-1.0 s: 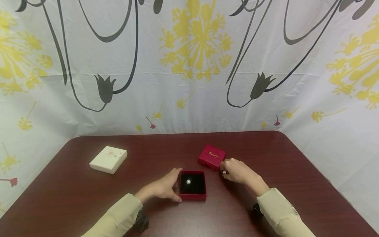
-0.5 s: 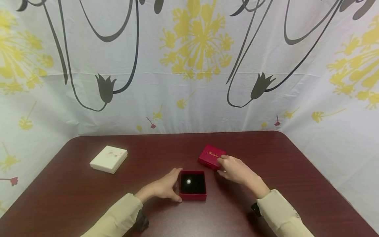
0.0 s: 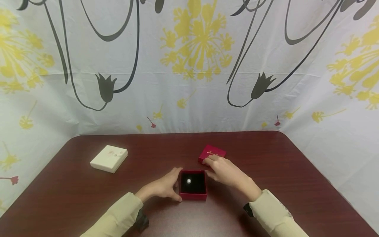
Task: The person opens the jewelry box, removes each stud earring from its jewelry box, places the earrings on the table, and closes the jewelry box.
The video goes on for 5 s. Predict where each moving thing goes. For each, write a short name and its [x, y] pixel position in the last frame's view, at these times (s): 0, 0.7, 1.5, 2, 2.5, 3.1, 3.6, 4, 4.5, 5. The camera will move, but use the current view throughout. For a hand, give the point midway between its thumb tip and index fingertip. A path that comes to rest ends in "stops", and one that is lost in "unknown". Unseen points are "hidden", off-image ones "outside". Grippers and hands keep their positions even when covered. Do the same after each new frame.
pearl stud earring: [189, 181] [189, 181] [188, 181] hidden hidden hidden hidden [193, 179] [197, 176] [205, 171]
right hand: [208, 168] [193, 177] [190, 181] [191, 183] [191, 183] [193, 183] [194, 182] [196, 181] [200, 178] [206, 174]

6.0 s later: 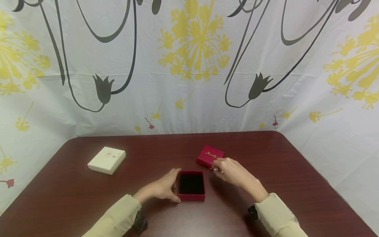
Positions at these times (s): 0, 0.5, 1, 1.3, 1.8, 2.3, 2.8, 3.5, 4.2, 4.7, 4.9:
pearl stud earring: [216, 170] [222, 170] [227, 170] [230, 170] stops
right hand: [218, 172] [224, 172] [229, 171] [232, 171] [235, 172] [235, 171] [235, 171] [234, 171] [233, 170] [227, 163] [224, 162]

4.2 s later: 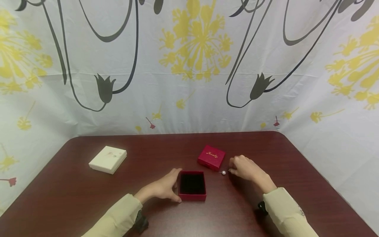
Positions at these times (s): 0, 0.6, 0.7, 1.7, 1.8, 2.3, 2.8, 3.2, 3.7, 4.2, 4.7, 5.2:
red jewelry box lid: [211, 157] [211, 157] [211, 157] [211, 157] [211, 156] [211, 156] [211, 157] [209, 155] [205, 156] [198, 161] [195, 169] [194, 176]
right hand: [235, 170] [228, 163] [225, 162] [215, 159] [215, 159] [216, 159] [216, 159] [215, 157] [211, 159] [205, 163] [201, 171] [200, 178]

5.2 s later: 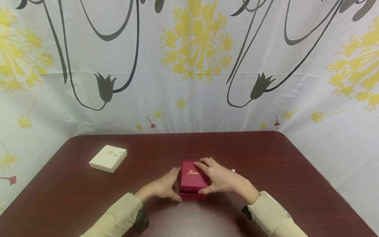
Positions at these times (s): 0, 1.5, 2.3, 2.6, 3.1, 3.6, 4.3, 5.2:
red jewelry box lid: [194, 176] [193, 181] [193, 182] [193, 183] [193, 183] [193, 183] [193, 183] [191, 164]
red jewelry box base with black lining: [192, 195] [192, 195] [192, 195] [192, 195] [192, 195] [192, 195] [193, 197] [192, 175]
left hand: [186, 184] [185, 181] [189, 185] [189, 187] [188, 187] [188, 186] [188, 184] [188, 166]
right hand: [200, 178] [197, 184] [198, 185] [198, 186] [198, 186] [198, 186] [200, 184] [201, 165]

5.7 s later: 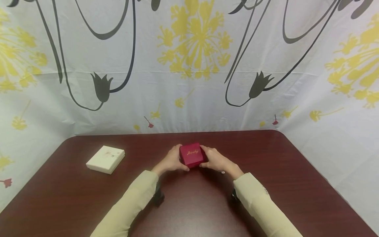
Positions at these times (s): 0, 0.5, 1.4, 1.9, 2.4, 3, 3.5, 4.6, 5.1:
red jewelry box lid: [192, 154] [195, 149] [194, 145] stops
red jewelry box base with black lining: [194, 165] [197, 158] [196, 155] stops
left hand: [190, 158] [193, 153] [192, 149] [190, 147] [189, 148] [179, 144] [168, 149] [132, 154] [117, 153]
right hand: [203, 155] [206, 151] [206, 148] [205, 148] [206, 148] [197, 147] [180, 153] [155, 164] [144, 162]

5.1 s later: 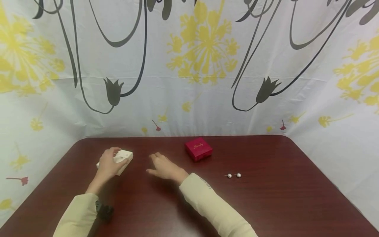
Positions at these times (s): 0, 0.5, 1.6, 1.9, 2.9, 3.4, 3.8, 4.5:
white jewelry box: [116, 162] [117, 161] [123, 161] [127, 162] [141, 168] [151, 172] [158, 174] [168, 178]
left hand: [126, 154] [119, 157] [123, 163] [127, 164] [141, 172] [151, 175] [158, 177] [169, 181]
right hand: [152, 164] [141, 163] [135, 170] [137, 172] [153, 173] [163, 174] [170, 176] [175, 177]

